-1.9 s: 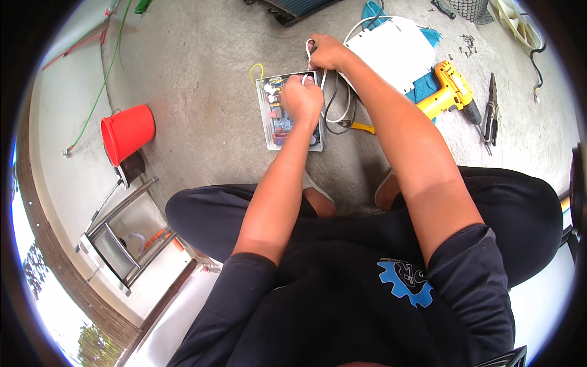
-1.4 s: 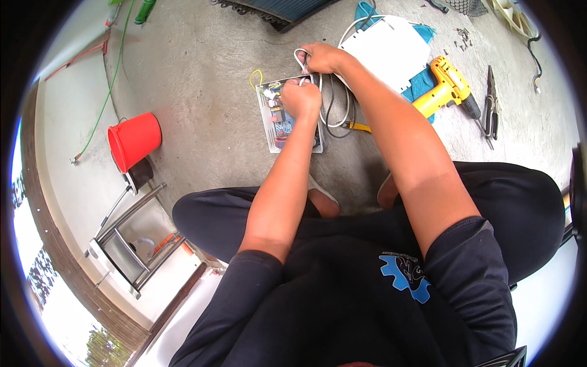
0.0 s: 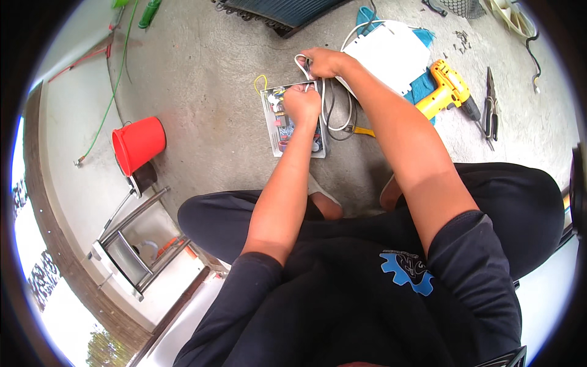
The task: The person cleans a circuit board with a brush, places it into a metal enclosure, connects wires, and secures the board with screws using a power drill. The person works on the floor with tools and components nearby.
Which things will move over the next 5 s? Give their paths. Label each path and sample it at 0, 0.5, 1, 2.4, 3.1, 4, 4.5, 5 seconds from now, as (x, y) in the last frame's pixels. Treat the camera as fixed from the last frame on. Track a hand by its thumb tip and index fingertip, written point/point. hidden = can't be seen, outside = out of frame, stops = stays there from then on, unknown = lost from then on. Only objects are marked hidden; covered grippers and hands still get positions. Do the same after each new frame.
metal enclosure with blue circuit board: (286, 122) (294, 117) (297, 117) (298, 118) (298, 118) (298, 119) (296, 115) (302, 111)
white cable: (297, 57) (295, 53) (289, 59) (281, 62) (294, 62) (292, 52) (279, 53) (230, 29)
left hand: (312, 86)/(309, 89) (303, 87)/(301, 83) (301, 80)/(300, 75) (304, 81)/(301, 76) (306, 79)/(300, 75) (309, 82)/(304, 76) (304, 80)/(299, 69) (278, 120)/(278, 116)
right hand: (313, 76)/(304, 66) (310, 68)/(303, 58) (305, 66)/(306, 59) (316, 71)/(295, 55) (314, 66)/(298, 47) (308, 67)/(308, 53) (309, 41)/(310, 30) (326, 121)/(342, 116)

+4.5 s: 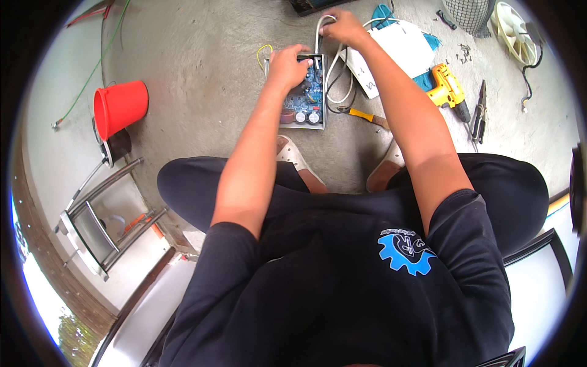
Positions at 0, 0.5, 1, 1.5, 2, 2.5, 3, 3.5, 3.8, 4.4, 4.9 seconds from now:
metal enclosure with blue circuit board: (297, 92) (301, 90) (308, 88) (307, 78) (318, 102) (311, 104) (299, 110) (286, 114) stops
white cable: (325, 17) outside stops
left hand: (310, 60)/(306, 49) (274, 96)/(273, 93) (290, 91)/(293, 89) (280, 90)/(282, 93) (279, 131)/(290, 113) (267, 118)/(278, 94) (248, 119)/(279, 94) (243, 137)/(271, 102) (246, 124)/(276, 101) (251, 108)/(280, 97) (252, 111)/(270, 92)
right hand: (322, 26)/(324, 16) (324, 103)/(339, 101) (329, 106)/(331, 109) (357, 108)/(367, 97) (376, 122)/(368, 75) (373, 130)/(356, 87) (362, 139)/(359, 88) (337, 98)/(348, 85) (337, 91)/(340, 93) (322, 137)/(329, 94) (315, 144)/(325, 91)

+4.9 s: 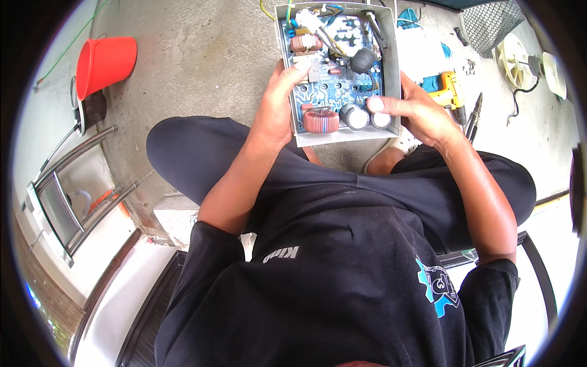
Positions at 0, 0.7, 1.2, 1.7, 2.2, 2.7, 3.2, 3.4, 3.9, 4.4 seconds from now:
metal enclosure with blue circuit board: (339, 72) (345, 73) (342, 74) (344, 76) (279, 44) (280, 50) (275, 50) (277, 49) (282, 50) (292, 48)
left hand: (301, 64)/(317, 53) (309, 69)/(330, 59) (310, 72)/(325, 55) (309, 74)/(324, 56) (235, 56)/(241, 44) (241, 63)/(250, 45) (234, 64)/(243, 46) (239, 63)/(248, 45) (243, 69)/(254, 41) (262, 64)/(269, 33)
right hand: (371, 109)/(369, 67) (348, 134)/(335, 110) (341, 139)/(324, 114) (339, 136)/(327, 114) (461, 45)/(466, 39) (398, 70)/(398, 63) (383, 67)/(386, 65) (383, 66)/(386, 65) (384, 64)/(386, 59) (389, 55)/(392, 55)

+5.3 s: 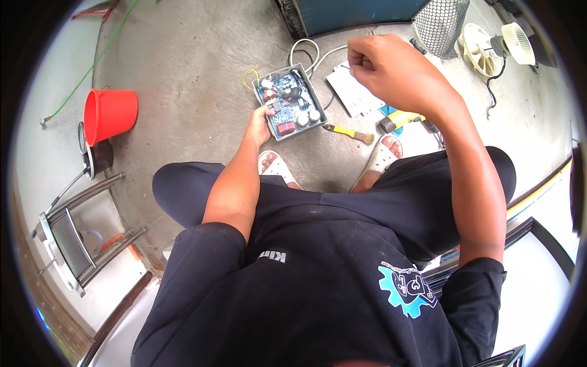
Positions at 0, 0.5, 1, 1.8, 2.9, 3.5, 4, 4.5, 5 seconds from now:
yellow cordless drill: (409, 117) (409, 117) (409, 117) (413, 102) (376, 81) (381, 110) (364, 127) (388, 95) (359, 132)
small screw: hidden hidden (314, 98) (250, 74) (246, 80) (247, 78) (245, 75) hidden hidden
left hand: (271, 111)/(282, 101) (271, 115)/(275, 110) (283, 103)/(283, 97) (250, 80)/(252, 77) (243, 81)/(252, 79) (241, 77)/(250, 75) (242, 77)/(248, 75) (236, 72)/(240, 65) (331, 84)/(332, 91)
right hand: (365, 65)/(366, 66) (356, 87)/(362, 86) (316, 99)/(320, 103) (395, 104)/(404, 108) (349, 119)/(347, 97) (352, 133)/(351, 116) (344, 133)/(340, 96) (371, 131)/(367, 108) (356, 160)/(365, 121)

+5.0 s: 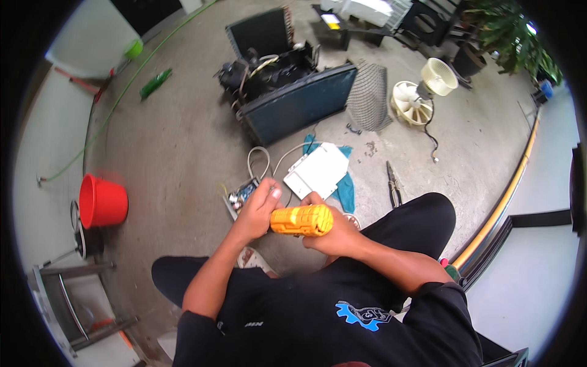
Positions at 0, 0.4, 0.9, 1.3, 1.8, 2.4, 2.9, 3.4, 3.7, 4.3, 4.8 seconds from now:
yellow cordless drill: (297, 220) (299, 213) (300, 214) (300, 253) (299, 266) (302, 266) (347, 181) (346, 184) (350, 194) (328, 217) (327, 218)
small screw: hidden hidden hidden hidden hidden hidden (235, 188) (231, 186) (236, 189) (247, 186) (245, 186)
left hand: (278, 189)/(280, 194) (271, 185)/(273, 189) (270, 193)/(273, 194) (284, 218)/(287, 222) (293, 230)/(295, 233) (295, 229)/(295, 236) (229, 192)/(235, 189) (227, 189)/(234, 185) (231, 191)/(239, 189) (243, 188)/(254, 184) (241, 186)/(252, 185)
right hand: (305, 240)/(305, 211) (298, 239)/(292, 217) (301, 236)/(299, 216) (312, 253)/(299, 231) (309, 260)/(291, 245) (310, 262)/(296, 246) (331, 218)/(324, 195) (326, 219)/(319, 196) (327, 211)/(316, 184) (309, 222)/(298, 195) (306, 222)/(296, 197)

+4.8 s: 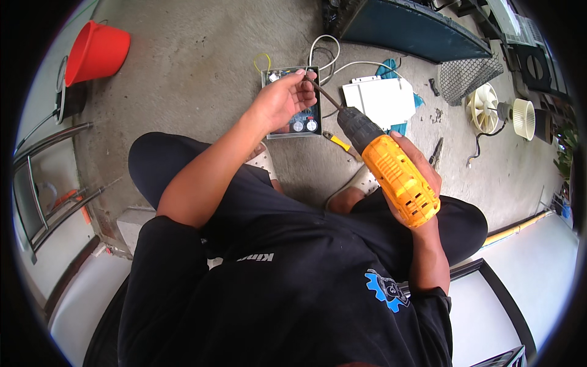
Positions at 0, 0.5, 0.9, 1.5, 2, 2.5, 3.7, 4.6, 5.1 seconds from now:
yellow cordless drill: (393, 171) (390, 175) (385, 180) (384, 185) (395, 172) (400, 171) (398, 162) (365, 136) (361, 132)
small screw: (305, 72) (302, 64) (291, 57) (288, 57) (290, 57) (290, 55) (309, 105) (304, 105) (309, 106)
left hand: (301, 71)/(314, 77) (296, 65)/(310, 68) (288, 58)/(302, 59) (284, 59)/(299, 58) (285, 58)/(301, 57) (286, 57)/(306, 57) (245, 38)/(256, 41) (248, 45)/(260, 48) (250, 47)/(263, 50)
right hand: (382, 170)/(392, 136) (378, 170)/(387, 139) (368, 177)/(391, 138) (374, 174)/(392, 143) (374, 179)/(389, 144) (377, 176)/(395, 141) (390, 184)/(390, 144) (364, 155)/(361, 122) (359, 152)/(358, 116)

